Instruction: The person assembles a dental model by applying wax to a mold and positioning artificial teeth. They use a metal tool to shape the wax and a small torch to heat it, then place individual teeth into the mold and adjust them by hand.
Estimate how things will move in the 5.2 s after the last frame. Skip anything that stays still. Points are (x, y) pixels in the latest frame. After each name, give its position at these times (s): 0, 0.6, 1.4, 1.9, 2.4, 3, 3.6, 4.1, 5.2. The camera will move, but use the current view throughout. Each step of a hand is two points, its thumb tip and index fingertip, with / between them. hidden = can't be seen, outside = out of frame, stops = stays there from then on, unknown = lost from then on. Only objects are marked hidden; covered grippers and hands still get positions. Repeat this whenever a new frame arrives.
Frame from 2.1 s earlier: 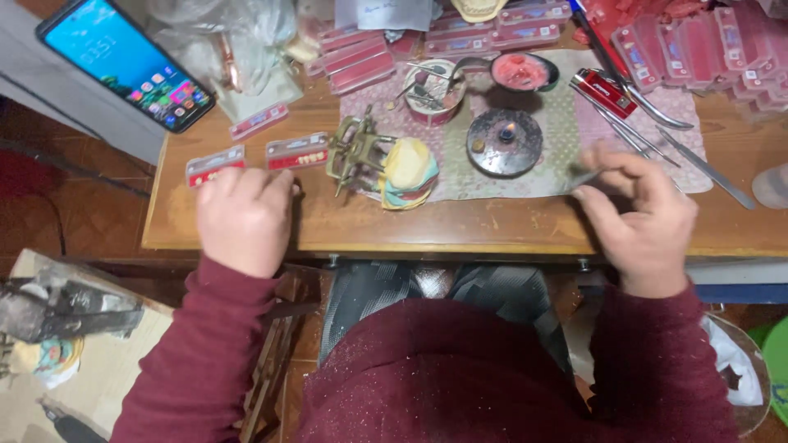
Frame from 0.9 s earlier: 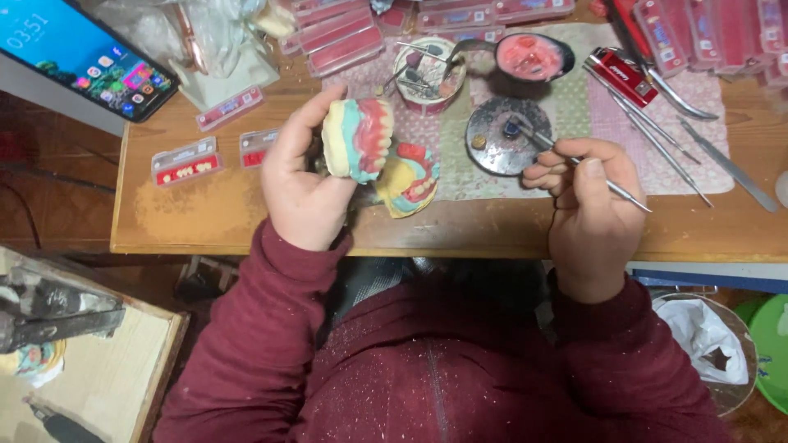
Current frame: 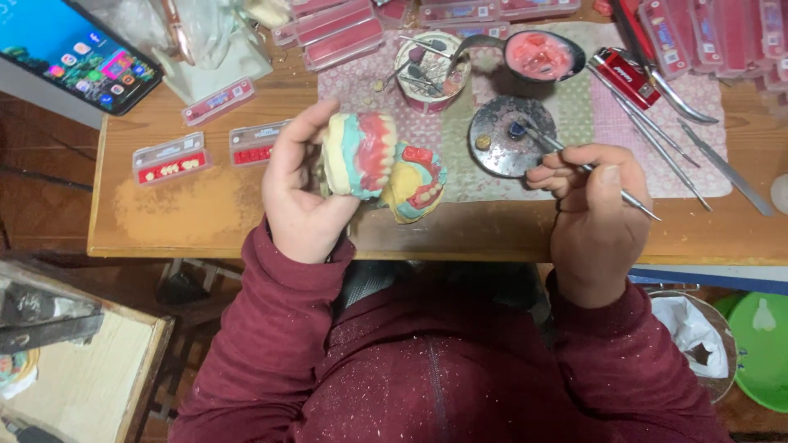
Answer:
metal wax spatula: (589, 170) (589, 173) (588, 172) (589, 173) (589, 174) (589, 175) (504, 232) (465, 247) (459, 249)
left hand: (370, 179)/(332, 108) (361, 184)/(342, 113) (369, 181)/(364, 137) (368, 180)/(363, 137) (370, 180)/(365, 135) (372, 179)/(366, 137) (372, 173)/(361, 130) stops
right hand: (614, 165)/(576, 159) (610, 168)/(577, 161) (608, 170)/(575, 163) (607, 171)/(576, 163) (610, 170)/(574, 164) (610, 173)/(573, 165) (518, 229)/(495, 205) (467, 250)/(445, 230) (461, 254)/(439, 240)

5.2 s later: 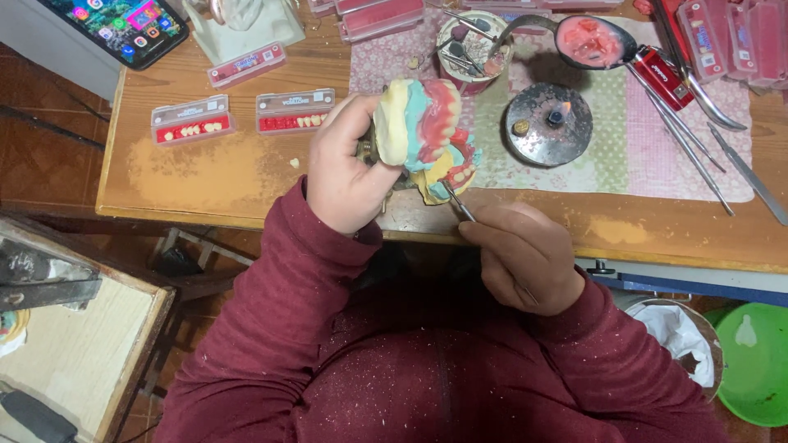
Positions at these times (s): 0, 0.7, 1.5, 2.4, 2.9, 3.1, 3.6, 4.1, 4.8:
metal wax spatula: (488, 236) (492, 237) (498, 243) (726, 76) (691, 77) (690, 73) (693, 70) (692, 76) (704, 84)
right hand: (487, 242)/(469, 225) (496, 235)/(476, 215) (507, 241)/(486, 225) (766, 48)/(705, 64) (705, 64)/(667, 70) (711, 60)/(671, 66) (724, 54)/(677, 57) (720, 73)/(682, 68) (758, 66)/(696, 74)

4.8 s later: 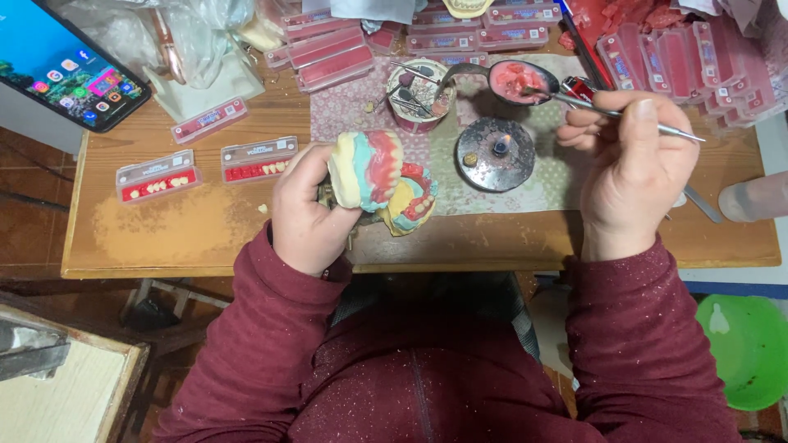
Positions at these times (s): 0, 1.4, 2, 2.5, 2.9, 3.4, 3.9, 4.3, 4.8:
metal wax spatula: (613, 116) (598, 113) (598, 107) (599, 107) (513, 209) (489, 235) (484, 245) (467, 248) (459, 260)
right hand: (651, 100)/(606, 108) (618, 103)/(589, 104) (629, 96)/(594, 88) (638, 100)/(600, 95) (549, 201)/(517, 197) (504, 234)/(477, 226) (499, 251)/(472, 242) (478, 256)/(459, 242) (466, 269)/(450, 254)

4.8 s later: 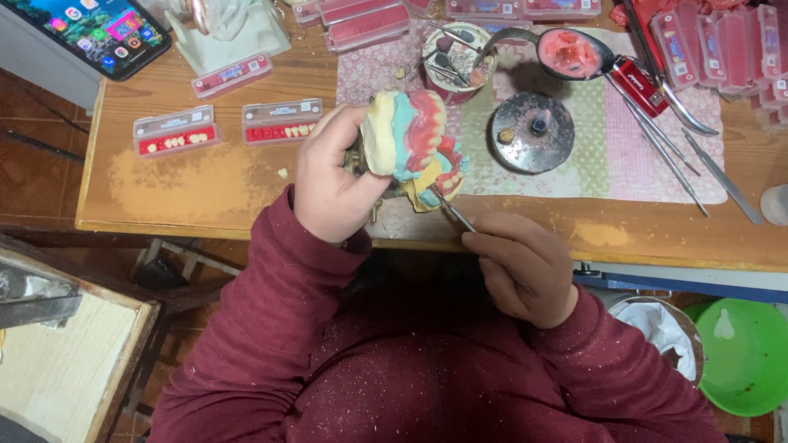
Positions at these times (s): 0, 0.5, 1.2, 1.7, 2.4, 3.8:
metal wax spatula: (483, 241) (501, 246) (495, 240) (493, 240) (659, 132) (619, 182)
left hand: (396, 158)/(388, 119) (397, 158)/(389, 116) (396, 159)/(388, 119) (395, 159)/(387, 120) (394, 154)/(377, 101) (273, 156)/(242, 115)
right hand: (488, 251)/(475, 235) (508, 255)/(493, 239) (504, 248)/(488, 232) (507, 248)/(491, 232) (684, 142)/(655, 132) (634, 187)/(639, 192)

